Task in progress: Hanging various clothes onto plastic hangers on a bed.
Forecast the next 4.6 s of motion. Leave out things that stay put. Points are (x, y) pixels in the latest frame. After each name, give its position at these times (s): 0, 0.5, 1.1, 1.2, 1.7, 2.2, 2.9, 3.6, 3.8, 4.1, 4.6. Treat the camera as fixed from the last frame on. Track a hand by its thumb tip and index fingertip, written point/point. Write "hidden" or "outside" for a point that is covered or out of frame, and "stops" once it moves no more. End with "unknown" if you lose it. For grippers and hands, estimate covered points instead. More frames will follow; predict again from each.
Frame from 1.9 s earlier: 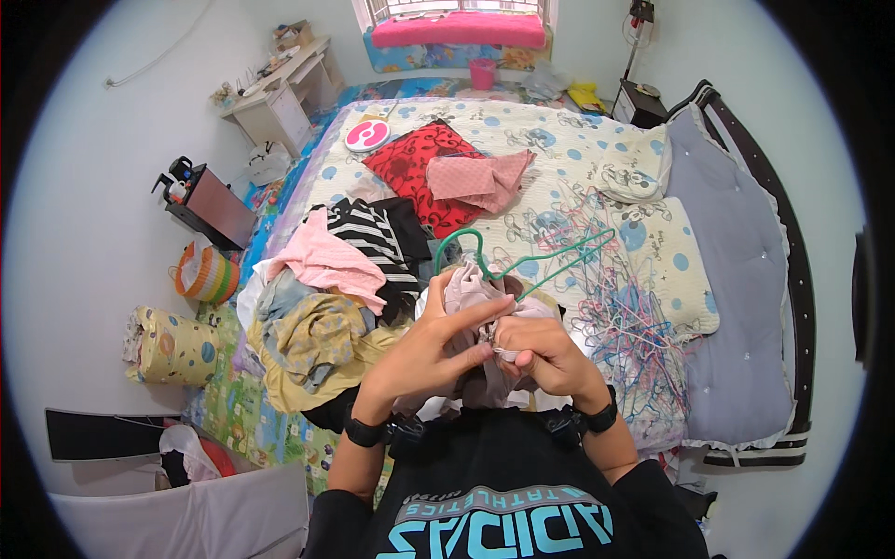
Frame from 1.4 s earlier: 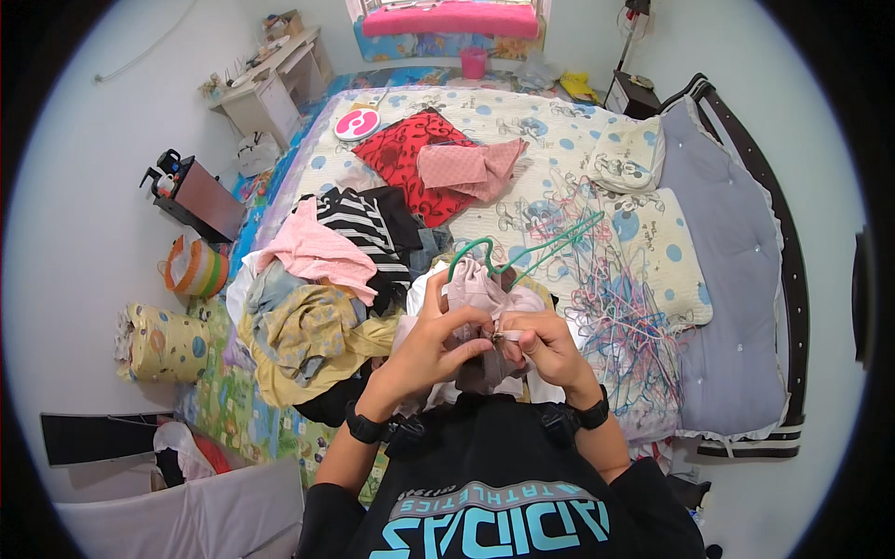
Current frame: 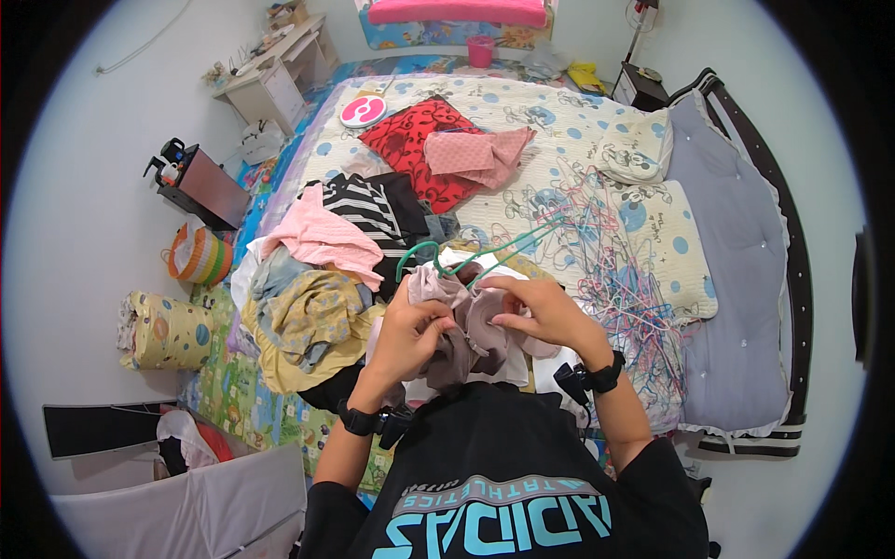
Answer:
dusty pink zip jacket: (464, 319) (446, 338) (426, 347) (422, 353) (418, 354) (406, 344) (410, 339) (419, 339) (426, 335) (444, 330) (428, 316)
green hanger: (464, 263) (452, 268) (417, 289) (407, 303) (391, 316) (375, 304) (386, 297) (410, 297) (419, 300) (429, 297) (426, 248)
left hand: (445, 322)/(445, 317) (436, 325)/(435, 319) (377, 340)/(373, 332) (368, 349)/(358, 339) (321, 330)/(314, 334) (280, 265)/(299, 289) (288, 260)/(300, 286) (321, 260)/(325, 277) (344, 261)/(341, 256) (370, 270)/(368, 264) (364, 258)/(375, 273)
right hand: (497, 320)/(487, 287) (477, 346)/(486, 330) (529, 336)/(527, 325) (534, 339)/(534, 328) (555, 350)/(554, 345) (527, 417)/(513, 362) (527, 375)/(524, 326) (551, 385)/(523, 357) (560, 383)/(536, 356) (565, 366)/(548, 335) (501, 315)/(500, 303)

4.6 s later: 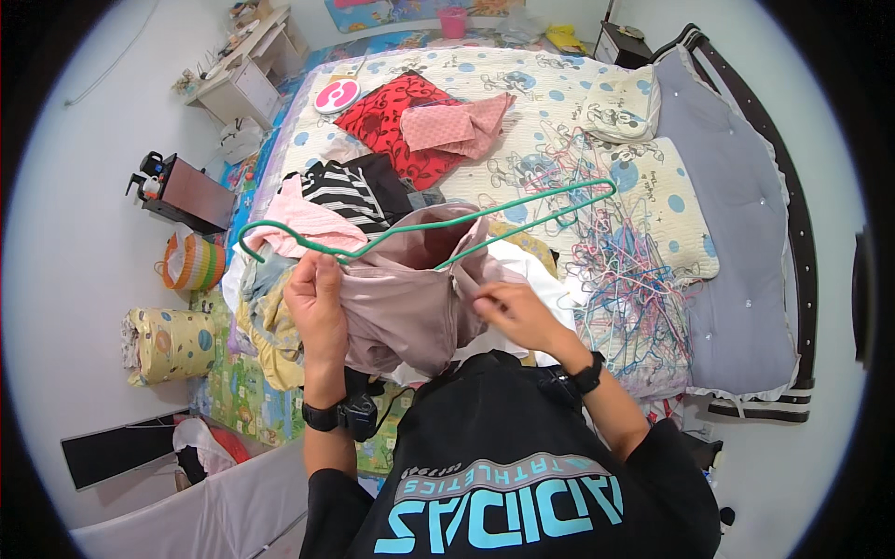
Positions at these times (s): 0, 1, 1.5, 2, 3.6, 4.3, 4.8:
dusty pink zip jacket: (406, 305) (347, 338) (344, 368) (349, 342) (424, 262) (434, 292) (437, 292)
green hanger: (392, 235) (311, 272) (301, 353) (302, 302) (362, 268) (398, 283) (402, 306)
left hand: (327, 254)/(341, 268) (234, 300)/(251, 311) (227, 359)/(236, 350) (247, 312)/(244, 308) (332, 318)/(329, 316) (368, 312)/(369, 315) (378, 325)/(373, 329)
right hand: (486, 294)/(484, 281) (467, 334)/(465, 295) (500, 328)/(504, 317) (503, 350)/(521, 323) (444, 287)/(452, 288) (481, 299)/(485, 315) (466, 316)/(471, 331)

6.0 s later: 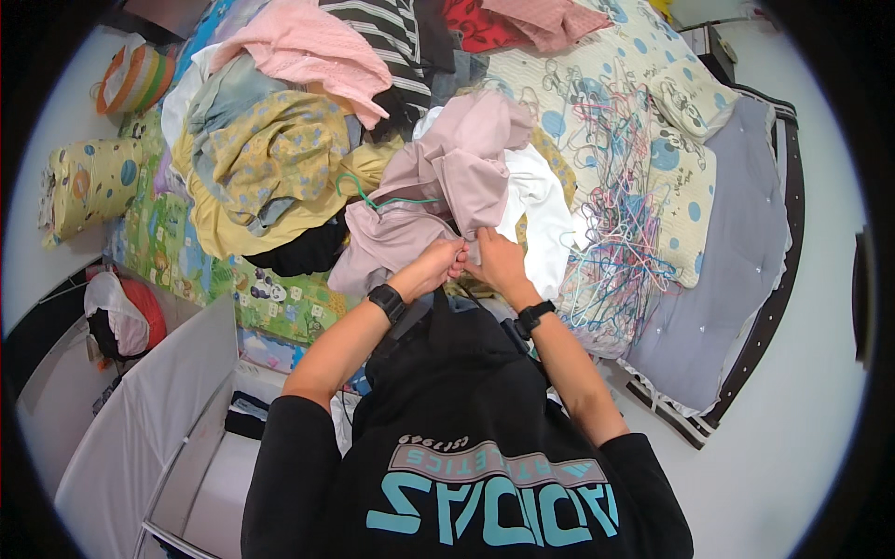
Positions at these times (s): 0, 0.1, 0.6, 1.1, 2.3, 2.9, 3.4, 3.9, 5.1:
dusty pink zip jacket: (441, 189) (442, 188) (441, 196) (441, 192) (498, 188) (519, 131) (549, 102) (581, 72) (496, 206)
green hanger: (394, 201) (394, 201) (395, 230) (424, 227) (526, 234) hidden hidden hidden hidden
left hand: (464, 241)/(464, 251) (463, 244)/(463, 253) (426, 272)/(426, 284) (389, 266)/(374, 254) (394, 270)/(415, 244) outside unknown
right hand: (473, 248)/(481, 238) (467, 246)/(475, 236) (491, 272)/(494, 264) (439, 238)/(442, 235) (548, 260)/(548, 249) (756, 185)/(758, 170) unknown

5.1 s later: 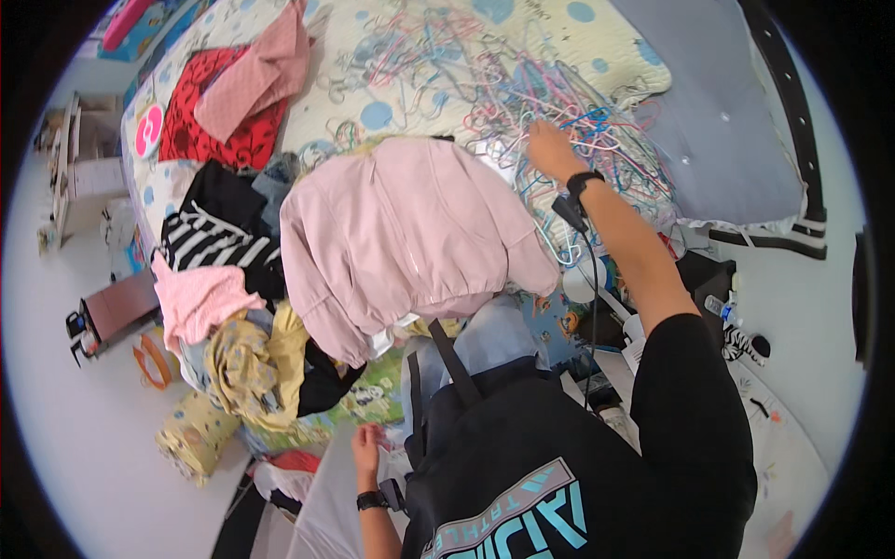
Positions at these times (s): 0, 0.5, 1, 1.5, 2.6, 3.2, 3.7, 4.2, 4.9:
pale pink hanger: hidden (569, 134) (804, 96) (805, 213) (656, 317) (388, 288) (217, 423) (320, 427) (442, 343)
light pink knit top: (199, 298) (199, 298) (199, 298) (199, 298) (193, 298) (228, 414) outside outside (412, 410)
left hand: (373, 430)/(380, 430) (406, 465)/(410, 464) (366, 425)/(374, 424) (369, 403)/(376, 402) (224, 293)/(225, 309) (288, 414)/(284, 402) outside outside (393, 389)/(385, 384)
right hand: (529, 146)/(529, 136) (557, 141)/(573, 146) unknown

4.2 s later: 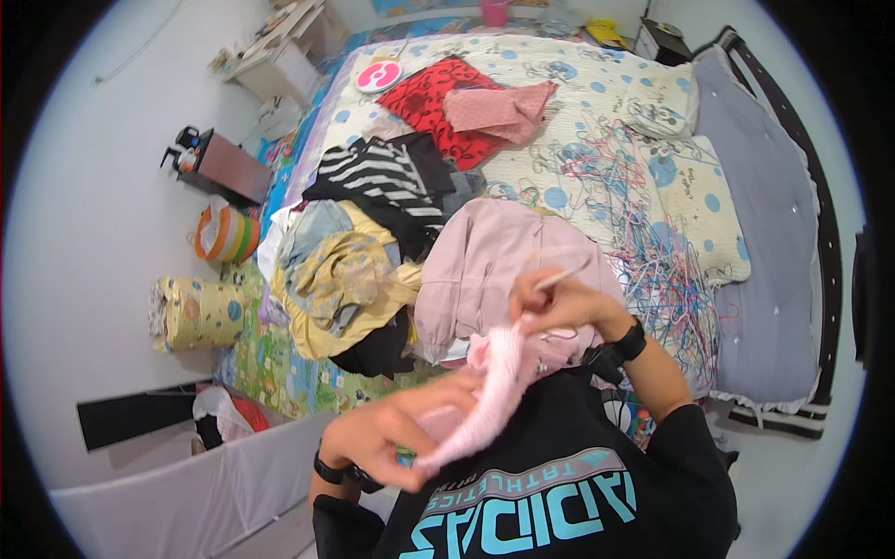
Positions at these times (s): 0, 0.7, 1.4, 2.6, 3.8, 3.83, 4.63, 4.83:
pale pink hanger: (517, 286) (613, 262) (670, 398) (559, 249) (376, 199) (377, 202) (447, 226) (447, 243)
light pink knit top: (489, 384) (603, 288) (570, 280) (505, 261) (452, 239) (459, 239) (500, 249) (492, 272)
left hand: (429, 478)/(422, 460) (568, 303)/(575, 289) (553, 213)/(553, 244) (465, 249)/(467, 216) (314, 192)/(329, 201) (316, 199)/(329, 208) (438, 228)/(432, 245) (424, 249)/(421, 261)
right hand: (528, 336)/(553, 307) (601, 317)/(616, 312) (691, 396)/(682, 363) (567, 251)/(566, 264) (560, 259)/(562, 250) (569, 252)/(572, 244) (526, 253)/(522, 234) (515, 265)/(511, 246)

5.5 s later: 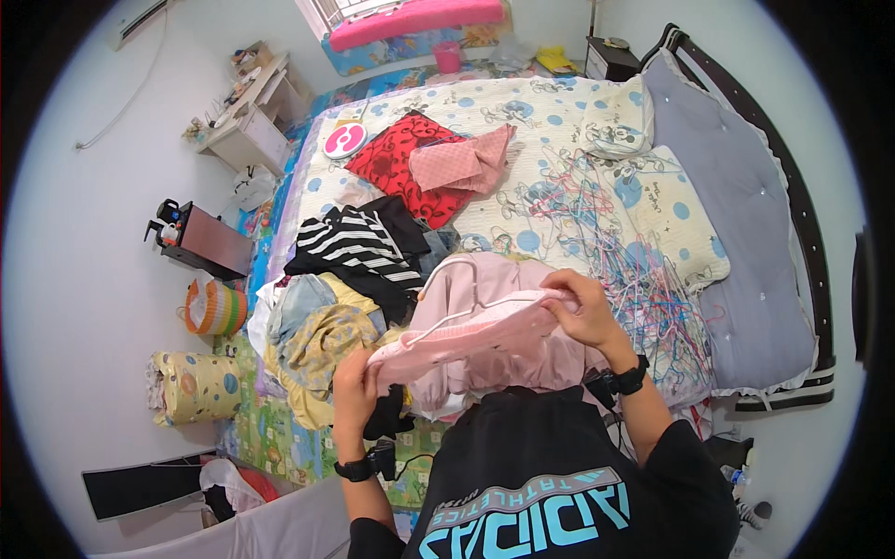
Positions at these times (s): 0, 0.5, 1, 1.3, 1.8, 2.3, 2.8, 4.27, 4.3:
pale pink hanger: (473, 305) (523, 442) (491, 254) (491, 256) (491, 256) (491, 256) (491, 256) hidden hidden
light pink knit top: (475, 340) (520, 391) (499, 324) stops
black and white striped garment: (357, 245) (357, 245) (357, 245) (357, 245) (357, 245) (361, 245) (385, 163) (519, 299) (522, 298)
left hand: (382, 363)/(378, 356) (403, 432)/(398, 423) (418, 292)/(411, 279) (408, 396)/(409, 401) (393, 302)/(392, 304) (406, 271)/(406, 280) (405, 192)/(410, 210) (486, 269)/(500, 272) (487, 269)/(499, 275)
right hand: (545, 307)/(545, 289) (606, 406)/(608, 386) (569, 279)/(567, 262) (607, 395)/(609, 395) (611, 412)/(608, 413) (588, 527)/(586, 532) (620, 364)/(612, 372) (528, 345)/(530, 323) (528, 343)/(528, 324)

